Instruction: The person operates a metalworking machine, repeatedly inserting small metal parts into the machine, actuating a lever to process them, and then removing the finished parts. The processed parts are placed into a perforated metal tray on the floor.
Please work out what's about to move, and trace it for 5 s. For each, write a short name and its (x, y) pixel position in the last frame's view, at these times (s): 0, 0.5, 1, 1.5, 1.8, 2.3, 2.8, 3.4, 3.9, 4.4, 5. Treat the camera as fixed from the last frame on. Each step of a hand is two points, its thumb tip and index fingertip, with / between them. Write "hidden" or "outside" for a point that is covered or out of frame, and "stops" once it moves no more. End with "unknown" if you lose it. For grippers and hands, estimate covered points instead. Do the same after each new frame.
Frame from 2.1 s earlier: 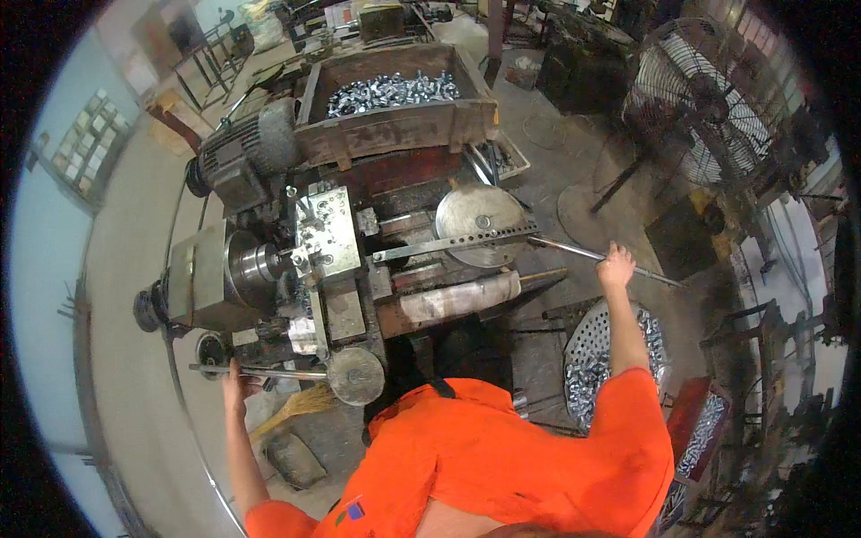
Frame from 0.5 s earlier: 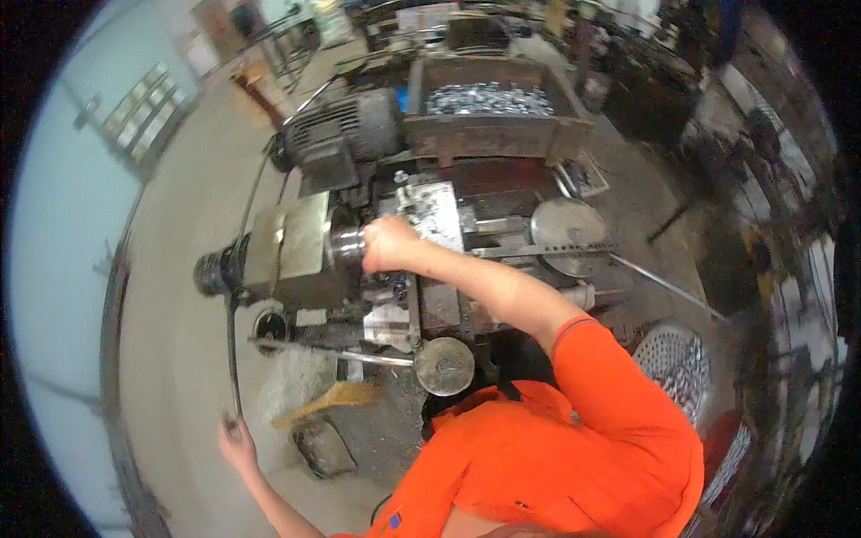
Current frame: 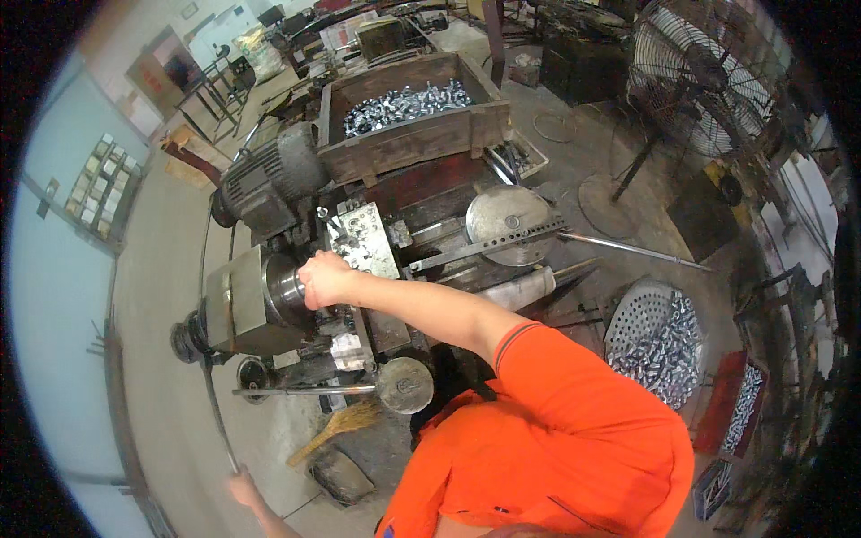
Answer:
long steel clamping lever: (222, 430) (248, 429) (240, 417) (244, 411) (240, 412) (240, 409) (241, 401) (237, 395) (231, 434) (218, 460) (211, 448)
small shiny metal part: hidden hidden hidden hidden hidden hidden hidden (642, 330) (455, 283) (322, 275) (310, 277)
left hand: (247, 468)/(242, 476) (277, 458)/(270, 460) (273, 450)/(271, 449) (264, 438)/(267, 438) (262, 439)/(263, 439) (264, 441)/(265, 442) (266, 447)/(266, 446) (265, 443)/(266, 443) (277, 444)/(273, 445) (301, 473)/(289, 476) (292, 475)/(287, 481)
right hand: (320, 296)/(321, 288) (324, 282)/(325, 270) (369, 224)/(350, 195) (649, 327)/(660, 323) (646, 326)/(653, 325) (629, 323)/(639, 320) (642, 325)/(645, 327) (634, 331)/(638, 330) (488, 291)/(460, 290) (336, 282)/(335, 273) (314, 281)/(316, 273)

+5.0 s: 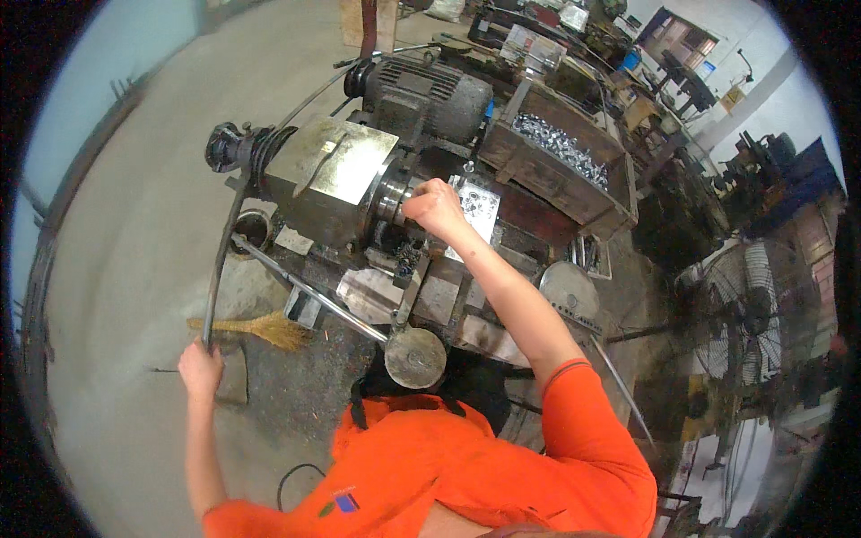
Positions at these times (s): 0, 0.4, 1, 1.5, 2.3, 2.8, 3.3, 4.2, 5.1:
long steel clamping lever: (218, 276) (175, 261) (265, 325) stops
steel feed lever on large disc: (624, 390) (624, 390) (624, 390) (615, 386) (558, 403) (607, 389) (630, 379) stops
sliding metal tool block: (475, 215) (475, 215) (475, 215) (475, 215) (467, 221) (458, 219) (464, 223) stops
small shiny metal part: (409, 202) (415, 202) (423, 212) stops
left hand: (212, 347)/(201, 347) (139, 301)/(137, 295) (275, 316)/(269, 302) (257, 288)/(253, 288) (272, 250)/(272, 262) (275, 251)/(277, 265) (278, 295)/(266, 293) (293, 311)/(286, 310) (288, 303)/(285, 306)
right hand: (411, 207)/(413, 202) (409, 217)/(413, 210) (553, 367)/(558, 357) (611, 396)/(618, 392) (542, 434)/(549, 431) (605, 401)/(615, 388) (580, 395)/(607, 379) (586, 351)/(570, 337) (591, 345)/(575, 320)

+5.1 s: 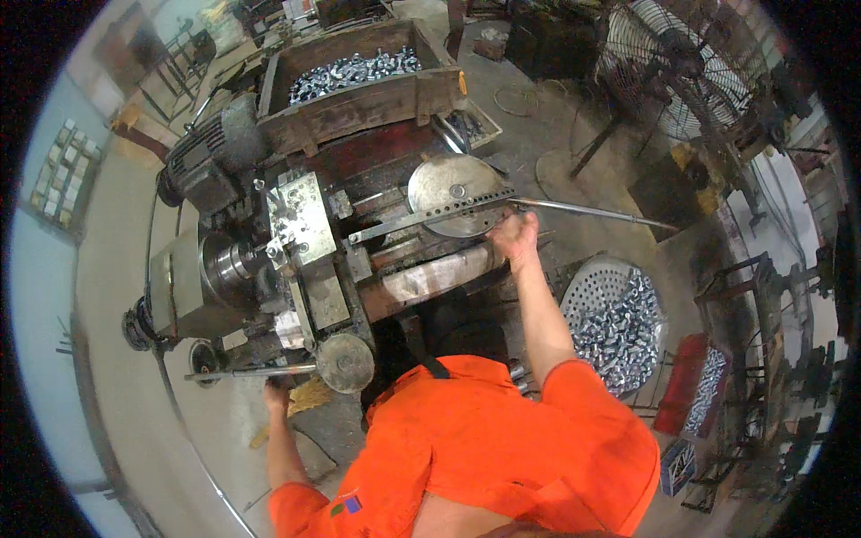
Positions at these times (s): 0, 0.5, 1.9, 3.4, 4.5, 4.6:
long steel clamping lever: (188, 437) (188, 437) (163, 427) (190, 393) (164, 443) (164, 442)
small shiny metal part: (261, 252) (261, 252) (259, 205) hidden hidden hidden
small shiny metal part: hidden hidden hidden (597, 309) (262, 247) (260, 249)
left hand: (281, 376)/(282, 379) (293, 377)/(286, 374) (231, 435)/(224, 440) (213, 408)/(220, 413) (258, 458)/(246, 462) (257, 459)/(246, 463)
right hand: (527, 211)/(496, 199) (524, 212)/(512, 205) (274, 223)/(280, 208) (595, 306)/(604, 301) (272, 255)/(274, 246) (268, 258)/(271, 249)

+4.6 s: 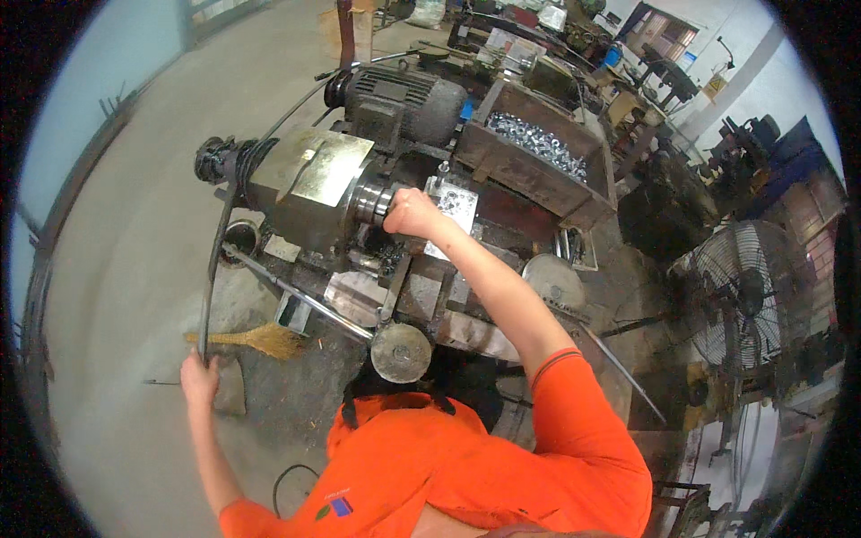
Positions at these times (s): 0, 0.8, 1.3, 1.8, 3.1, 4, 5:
long steel clamping lever: (210, 282) (162, 258) (199, 302) (199, 302) (199, 302) (199, 302) (177, 281)
steel feed lever on large disc: (627, 373) (627, 373) (627, 373) (619, 372) (582, 394) (626, 367) (626, 367)
short steel lever with round hub: (299, 295) (299, 295) (299, 295) (299, 295) (279, 291) (292, 296) (292, 296)
left hand: (215, 360)/(200, 354) (141, 313)/(137, 309) (287, 318)/(277, 308) (257, 289)/(249, 287) (261, 261)/(262, 274) (302, 314)/(290, 318) (169, 322)/(158, 321)
right hand: (393, 220)/(397, 216) (397, 210)/(403, 210) (548, 342)/(550, 334) (610, 378)/(620, 368) (581, 408)/(595, 399) (552, 385)/(558, 374) (395, 228)/(393, 224)

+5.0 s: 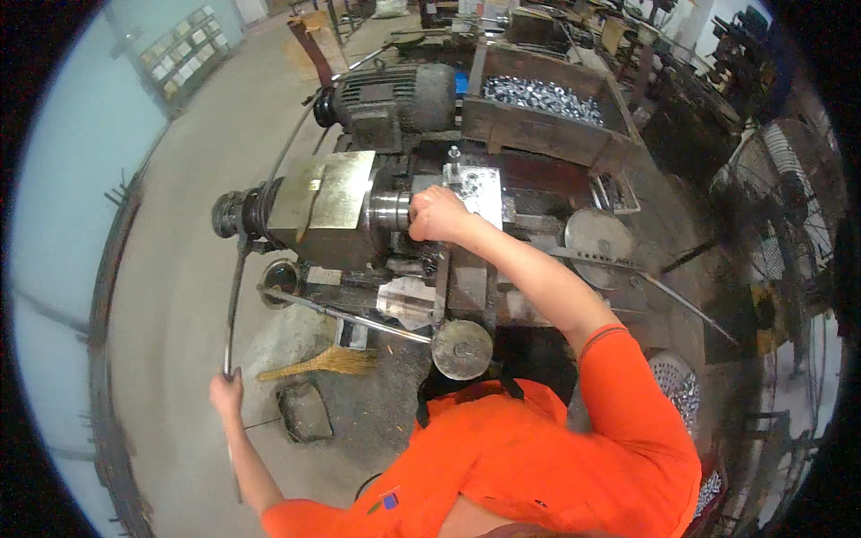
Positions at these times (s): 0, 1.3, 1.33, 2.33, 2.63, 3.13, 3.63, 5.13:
long steel clamping lever: (230, 336) (259, 326) (258, 316) (262, 327) stops
small shiny metal part: hidden hidden hidden hidden hidden (642, 386) (498, 300) (388, 387)
left hand: (235, 372)/(225, 374) (278, 364)/(261, 365) (279, 359)/(262, 360) (373, 290)/(363, 291) (377, 290)/(367, 291) (384, 290)/(377, 290) (488, 301)/(496, 315) (404, 408)/(394, 401)
right hand: (424, 226)/(422, 223) (518, 125)/(518, 91) (528, 130)/(526, 94) (641, 408)/(645, 404) (643, 398)/(647, 397) (642, 384)/(647, 384) (522, 333)/(505, 320) (427, 385)/(412, 399)

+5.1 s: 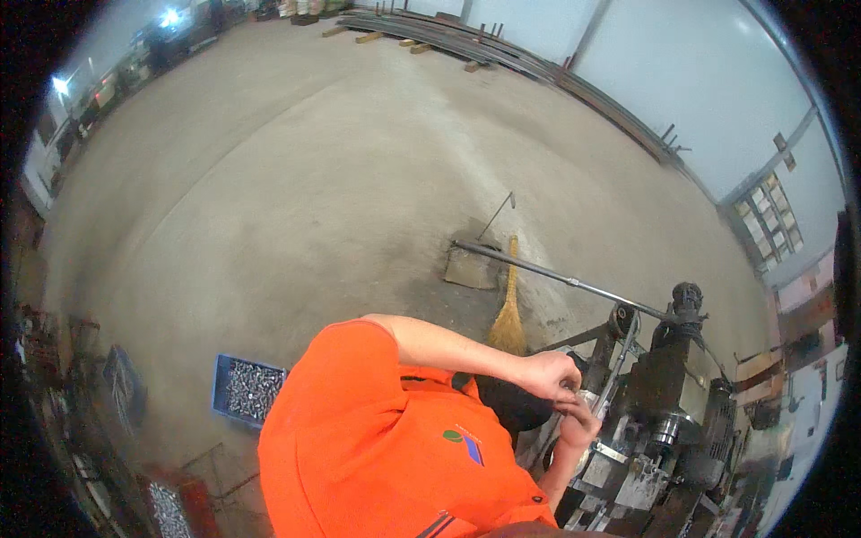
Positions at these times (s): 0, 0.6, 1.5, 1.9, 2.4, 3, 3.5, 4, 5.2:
long steel clamping lever: (565, 280) (565, 280) (612, 298) (604, 294) (595, 243) (579, 234) stops
short steel lever with round hub: (616, 370) (616, 370) (616, 370) (616, 370) (616, 370) (616, 370) (616, 370) (605, 362) (576, 349)
sliding metal tool block: (643, 487) (643, 487) (643, 487) (643, 487) (643, 487) (643, 487) (643, 487) (634, 477) (607, 475)
small shiny metal part: (569, 387) (555, 433) (641, 455) (648, 449) (643, 458) (644, 446) stops
left hand: (571, 399)/(570, 391) (553, 438)/(560, 442) (570, 295)/(582, 278) (563, 285)/(575, 273) (573, 216)/(576, 215) (561, 338)/(564, 330) (585, 334)/(588, 327) (618, 338)/(613, 338) (572, 347)/(572, 336)
right hand: (563, 419)/(558, 403) (555, 461)/(549, 444) (641, 456)/(641, 458) (655, 447)/(652, 453) (653, 453)/(650, 458) (589, 535)/(595, 533) outside outside outside

